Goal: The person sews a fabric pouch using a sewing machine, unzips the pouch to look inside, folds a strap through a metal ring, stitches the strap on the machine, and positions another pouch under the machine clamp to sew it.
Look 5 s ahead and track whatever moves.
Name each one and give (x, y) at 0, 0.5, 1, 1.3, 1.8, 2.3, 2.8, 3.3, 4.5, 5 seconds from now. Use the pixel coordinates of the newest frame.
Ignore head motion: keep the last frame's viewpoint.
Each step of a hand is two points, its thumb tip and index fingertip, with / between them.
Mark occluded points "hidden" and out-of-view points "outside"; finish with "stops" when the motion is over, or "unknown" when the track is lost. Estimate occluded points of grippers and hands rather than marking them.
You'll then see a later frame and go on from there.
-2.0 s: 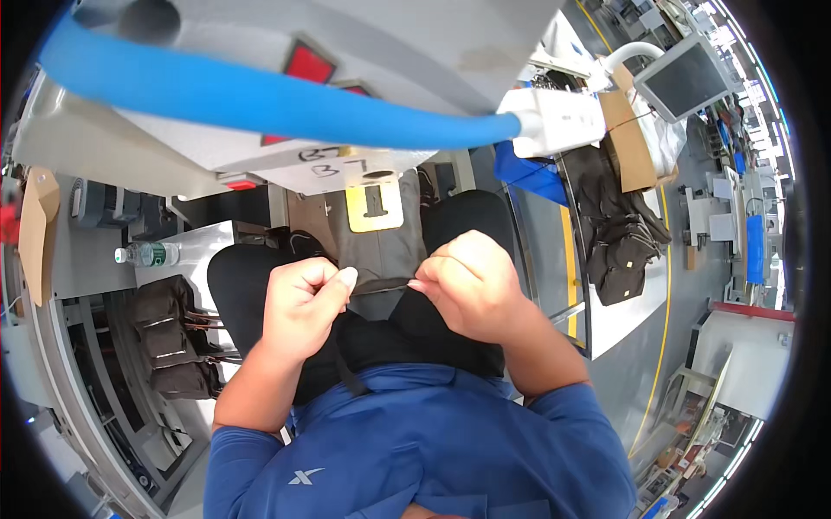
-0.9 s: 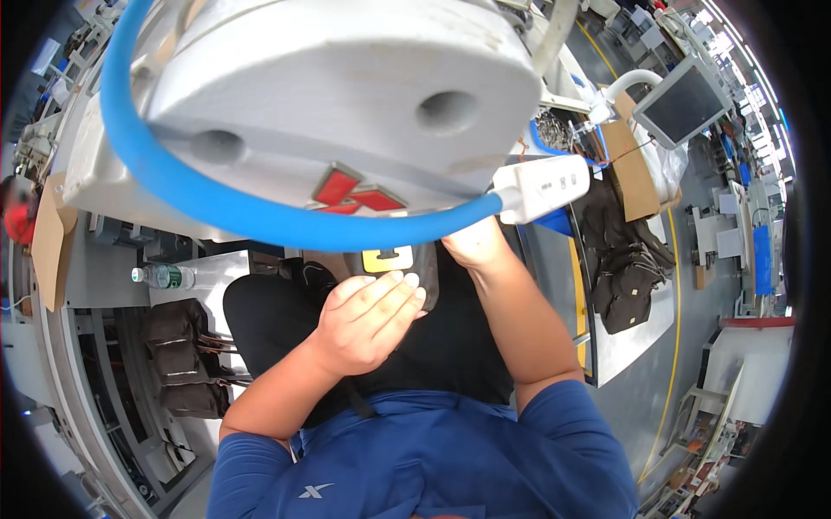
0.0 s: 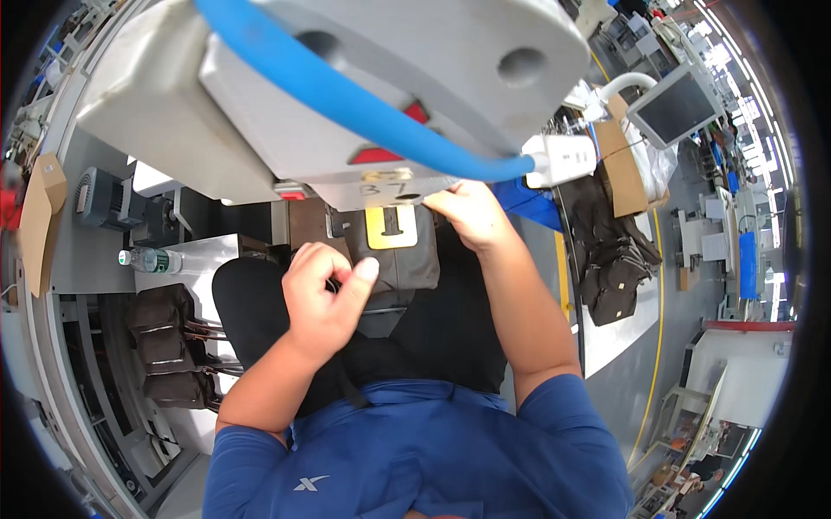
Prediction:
dark brown zippered fabric pouch: (393, 254) (389, 254) (385, 257) (386, 257) (388, 258) (395, 258) (391, 265) (384, 262) (400, 257) (439, 234)
left hand: (368, 266)/(344, 283) (367, 274)/(342, 301) (365, 278)/(341, 299) (362, 283)/(336, 304) (369, 279)/(346, 308) (328, 186)/(332, 193) (327, 214)/(325, 194) (347, 255)/(329, 278) (367, 250)/(381, 248) (361, 305)/(376, 289)
right hand: (411, 188)/(414, 198) (416, 249)/(446, 275) (412, 261)/(437, 289) (416, 268)/(441, 295) (417, 257)/(435, 278) (424, 195)/(420, 176) (418, 202)/(412, 176) (406, 272)/(438, 268) (400, 248)/(383, 247) (519, 345)/(493, 265)

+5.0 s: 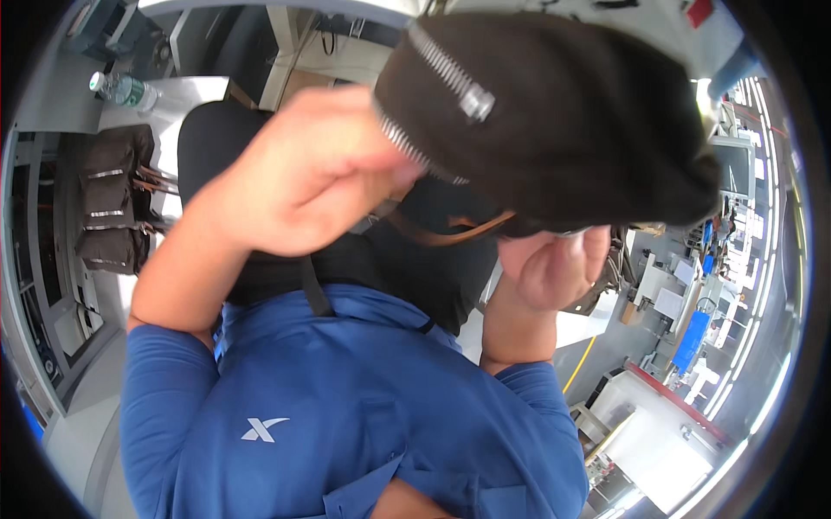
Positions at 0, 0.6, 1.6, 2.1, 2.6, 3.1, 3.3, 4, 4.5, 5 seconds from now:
dark brown zippered fabric pouch: (545, 119) (586, 117) hidden hidden (346, 66) (458, 105) (465, 108) (431, 165) (426, 145) (412, 140)
left hand: (393, 167)/(427, 153) (406, 116)/(438, 94) (400, 85)/(440, 72) (389, 76)/(434, 60) (393, 81)/(438, 65) (402, 90)/(449, 80) (405, 97)/(444, 85) (295, 133)/(300, 119) (387, 202)/(400, 92) (371, 145)/(339, 170)
right hand: (570, 287)/(584, 184) (509, 134)/(516, 126) (498, 121)/(498, 86) (495, 126)/(499, 82) (501, 124)/(507, 82) (498, 137)/(493, 111) (489, 153)/(486, 127) (495, 235)/(493, 227) (448, 198)/(478, 149) (449, 174)/(466, 196)

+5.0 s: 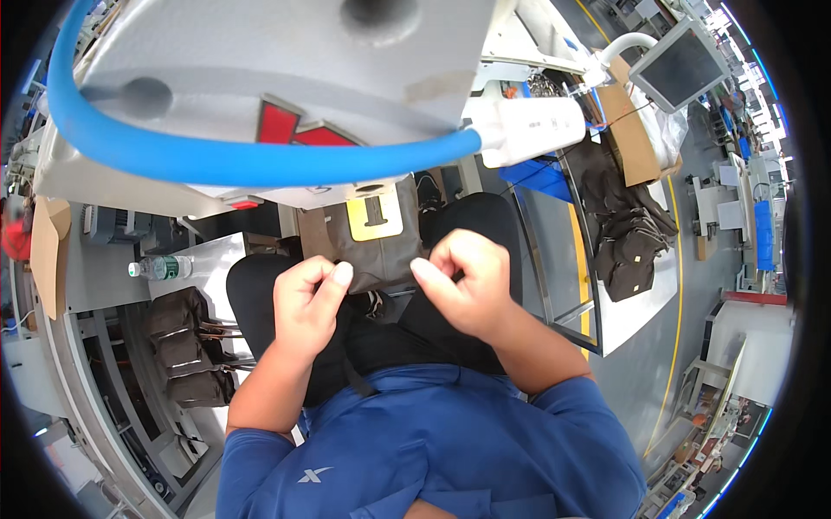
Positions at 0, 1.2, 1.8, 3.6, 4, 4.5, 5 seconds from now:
dark brown zippered fabric pouch: (380, 247) (378, 247) (384, 246) (373, 254) (369, 262) (366, 261) (356, 256)
left hand: (348, 270)/(336, 297) (346, 248)/(325, 281) (382, 271)/(337, 289) (363, 215)/(362, 193) (359, 200)/(363, 183) (353, 194)/(351, 174) (330, 245)/(320, 198)
right hand: (414, 266)/(439, 274) (397, 208)/(426, 235) (396, 172)/(415, 194) (401, 243)/(388, 222) (394, 244)/(386, 224) (386, 250)/(378, 219) (386, 257)/(376, 219)

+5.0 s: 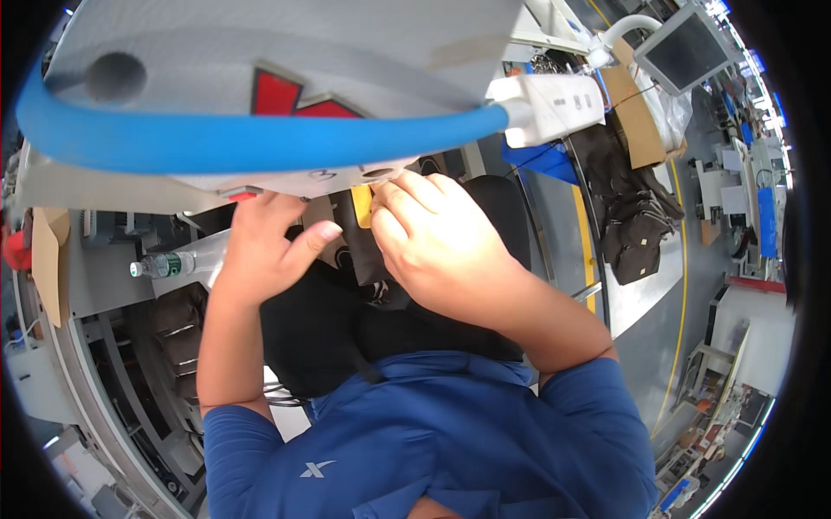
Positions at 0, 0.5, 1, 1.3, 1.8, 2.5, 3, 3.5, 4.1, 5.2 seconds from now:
left hand: (335, 233)/(323, 185) (344, 224)/(356, 188) (350, 216)/(364, 184) (352, 217)/(365, 187) (338, 222)/(356, 191) (347, 231)/(362, 204) (343, 231)/(351, 207) (353, 196)/(360, 169) (321, 222)/(329, 187) (341, 232)/(350, 201)
right hand: (394, 243)/(382, 204) (387, 245)/(382, 211) (391, 244)/(382, 211) (394, 247)/(387, 220) (396, 248)/(389, 218) (393, 254)/(388, 229) (397, 257)/(388, 226) (382, 263)/(384, 221) (374, 258)/(379, 210) (367, 275)/(378, 243)

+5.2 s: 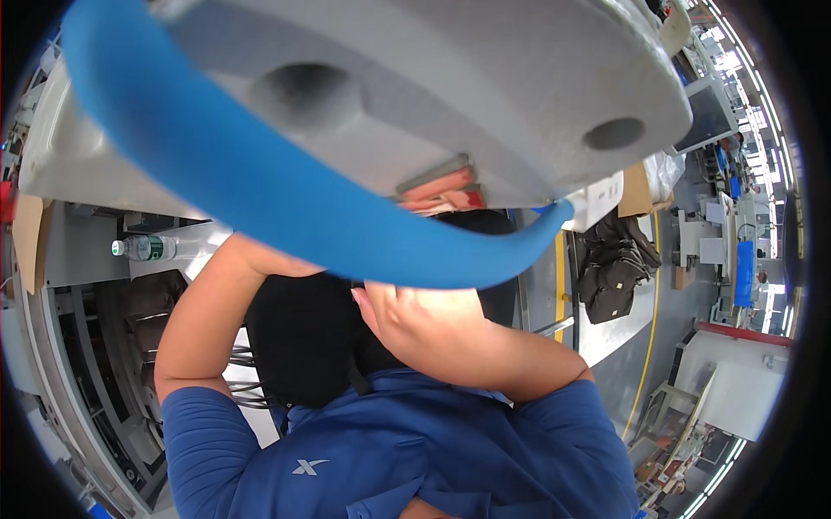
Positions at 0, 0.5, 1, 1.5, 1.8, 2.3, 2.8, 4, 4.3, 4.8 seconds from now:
dark brown zippered fabric pouch: hidden (362, 262) (367, 235) (371, 235) (366, 266) (388, 270) (395, 264) (364, 335) (369, 336) (369, 343)
dark leather strap with metal ring: hidden hidden hidden hidden hidden hidden (390, 222) (357, 303) (365, 303) (367, 307)
left hand: (340, 246)/(352, 216) (353, 251)/(363, 214) (334, 227)/(348, 205) (314, 213)/(327, 188) (334, 219)/(348, 196) (352, 273)/(334, 294) (375, 285)/(352, 308) (355, 376)/(329, 387) (354, 378)/(324, 388) (352, 385)/(316, 391)
right hand: (369, 295)/(383, 266) (371, 294)/(387, 275) (376, 288)/(396, 267) (392, 266)/(411, 253) (391, 262)/(410, 249) (417, 274)/(441, 284) (429, 267)/(446, 287) (492, 135)/(509, 122) (500, 123)/(506, 109) (465, 286)/(444, 267)

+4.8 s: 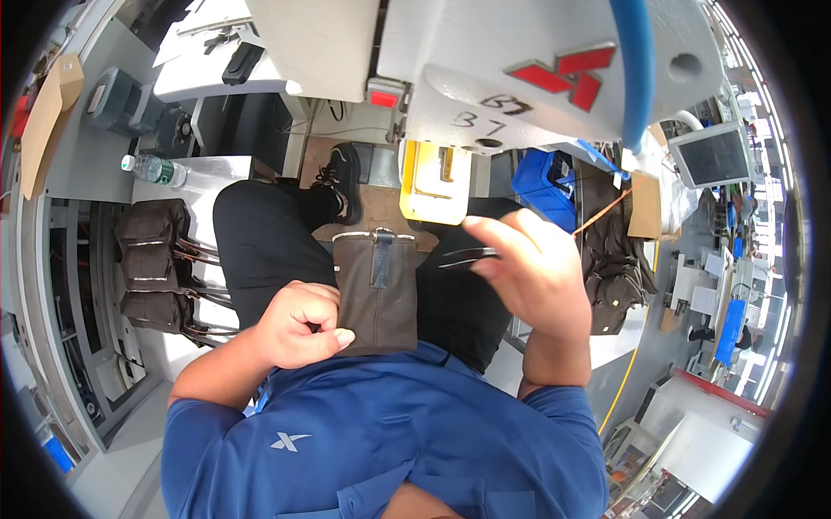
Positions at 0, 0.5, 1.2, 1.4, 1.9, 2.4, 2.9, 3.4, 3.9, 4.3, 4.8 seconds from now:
dark brown zippered fabric pouch: (377, 296) (380, 305) (393, 316) (399, 318) (411, 319) (427, 326) (438, 359) (405, 272) (402, 277) (406, 265) (409, 270)
dark leather strap with metal ring: (382, 258) (385, 267) (408, 293) (415, 297) (428, 287) (436, 288) (399, 309) (368, 277) (369, 287) (373, 275) (378, 278)
small thread snips: (470, 257) (421, 221) hidden hidden hidden hidden hidden hidden hidden hidden hidden
left hand: (350, 338)/(311, 338) (357, 350)/(319, 350) (361, 358)/(325, 353) (366, 361)/(330, 356) (368, 355)/(333, 347) (383, 362)/(344, 358) (406, 346)/(410, 322) (382, 286)/(399, 249) (386, 288)/(401, 258) (379, 267)/(394, 243) (390, 278)/(400, 250)
right hand: (489, 251)/(475, 225) (451, 232)/(428, 209) (549, 136)/(548, 131) (554, 124)/(551, 118) (446, 271)/(438, 293) (459, 263)/(459, 296) (429, 295)/(443, 286) (436, 289)/(465, 305) (434, 285)/(465, 305) (440, 284)/(463, 302) (434, 294)/(461, 303)

